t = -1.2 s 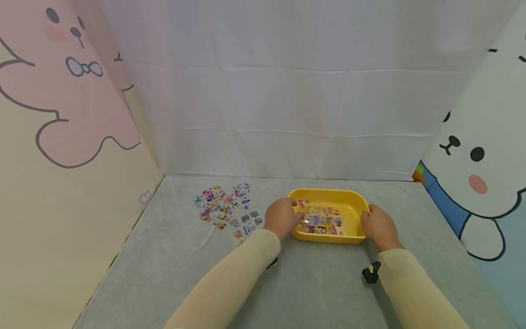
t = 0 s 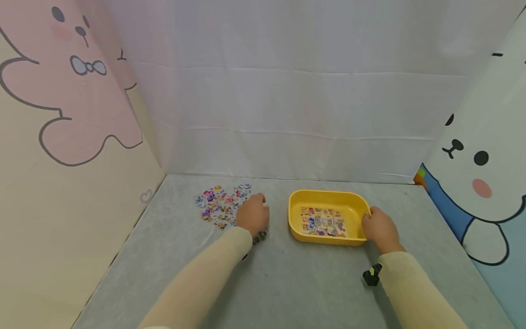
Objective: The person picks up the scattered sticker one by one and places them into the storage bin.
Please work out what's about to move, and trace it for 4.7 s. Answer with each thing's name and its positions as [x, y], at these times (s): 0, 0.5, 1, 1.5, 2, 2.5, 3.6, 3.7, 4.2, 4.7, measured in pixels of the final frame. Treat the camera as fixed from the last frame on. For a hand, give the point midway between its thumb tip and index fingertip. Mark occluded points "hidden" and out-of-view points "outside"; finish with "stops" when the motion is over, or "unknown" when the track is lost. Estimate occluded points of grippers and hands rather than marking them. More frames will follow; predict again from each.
clear sticker sheet with pink and purple ponies: [212, 197] [212, 197] [212, 197] [212, 197] [212, 197] [215, 196] [217, 205] [219, 206] [225, 207] [227, 209]
left hand: [265, 205] [230, 193] [209, 194] [207, 196] [204, 199] [202, 199] [201, 208] [202, 209] [210, 209] [210, 209]

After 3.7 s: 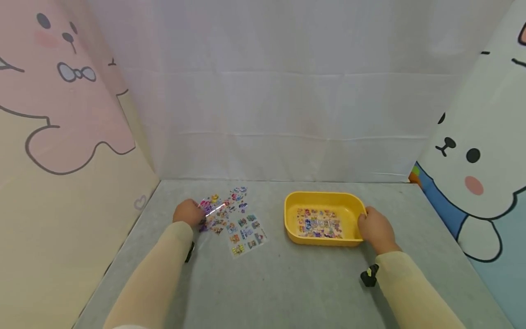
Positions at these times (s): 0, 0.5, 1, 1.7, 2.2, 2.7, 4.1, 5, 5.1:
clear sticker sheet with pink and purple ponies: [212, 212] [218, 213] [220, 214] [229, 213] [241, 209] [253, 206] [322, 210] [320, 219] [319, 220]
left hand: [197, 213] [205, 214] [205, 213] [216, 213] [229, 215] [245, 217] [311, 215] [307, 220] [304, 218]

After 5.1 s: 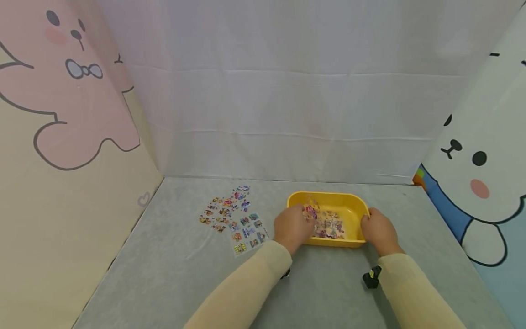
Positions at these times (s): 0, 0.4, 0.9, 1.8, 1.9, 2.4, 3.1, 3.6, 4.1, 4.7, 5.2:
clear sticker sheet with small orange and brown figures: [217, 214] [217, 214] [217, 214] [217, 214] [217, 214] [217, 214] [217, 214] [217, 214] [222, 215] [223, 220] [232, 223]
left hand: [306, 218] [298, 217] [284, 214] [237, 198] [232, 197] [224, 200] [219, 204] [217, 204] [216, 206] [217, 216] [221, 212]

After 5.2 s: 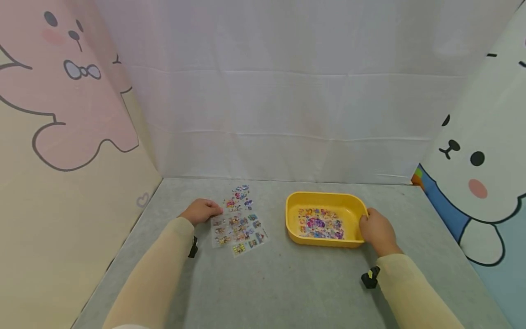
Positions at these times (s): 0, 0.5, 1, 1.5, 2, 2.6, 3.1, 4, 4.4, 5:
clear sticker sheet with small orange and brown figures: [230, 225] [232, 227] [239, 224] [246, 223] [255, 226] [271, 223] [292, 218] [315, 209] [319, 221] [321, 224]
left hand: [220, 212] [220, 219] [225, 214] [232, 213] [244, 212] [262, 205] [279, 202] [295, 201] [305, 209] [298, 205]

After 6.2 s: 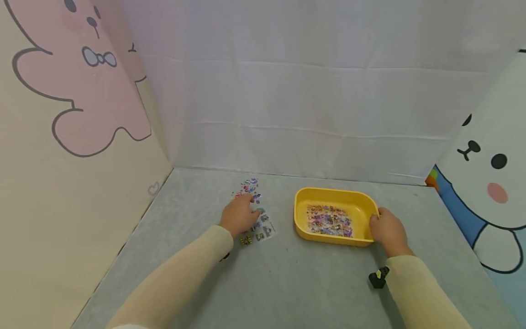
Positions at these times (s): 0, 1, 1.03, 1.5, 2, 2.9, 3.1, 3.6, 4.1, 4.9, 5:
clear sticker sheet with a grid of blue-green and yellow pictures: [258, 228] [258, 228] [258, 228] [258, 228] [258, 226] [254, 224] [254, 225] [253, 226] [255, 223] [263, 222] [266, 221]
left hand: [256, 207] [239, 214] [239, 214] [241, 217] [240, 220] [235, 222] [235, 222] [236, 224] [236, 223] [248, 219] [249, 219]

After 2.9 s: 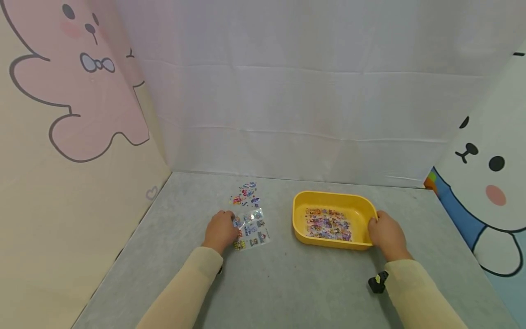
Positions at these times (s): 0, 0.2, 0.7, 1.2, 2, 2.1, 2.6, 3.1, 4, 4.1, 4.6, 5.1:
clear sticker sheet with a grid of blue-green and yellow pictures: [251, 228] [251, 229] [250, 230] [253, 227] [261, 226] [264, 225] [281, 216] [307, 216] [329, 212] [329, 212] [329, 221] [328, 223]
left hand: [233, 225] [234, 226] [234, 228] [234, 227] [246, 223] [247, 223] [264, 211] [289, 209] [312, 205] [313, 204] [318, 213] [312, 216]

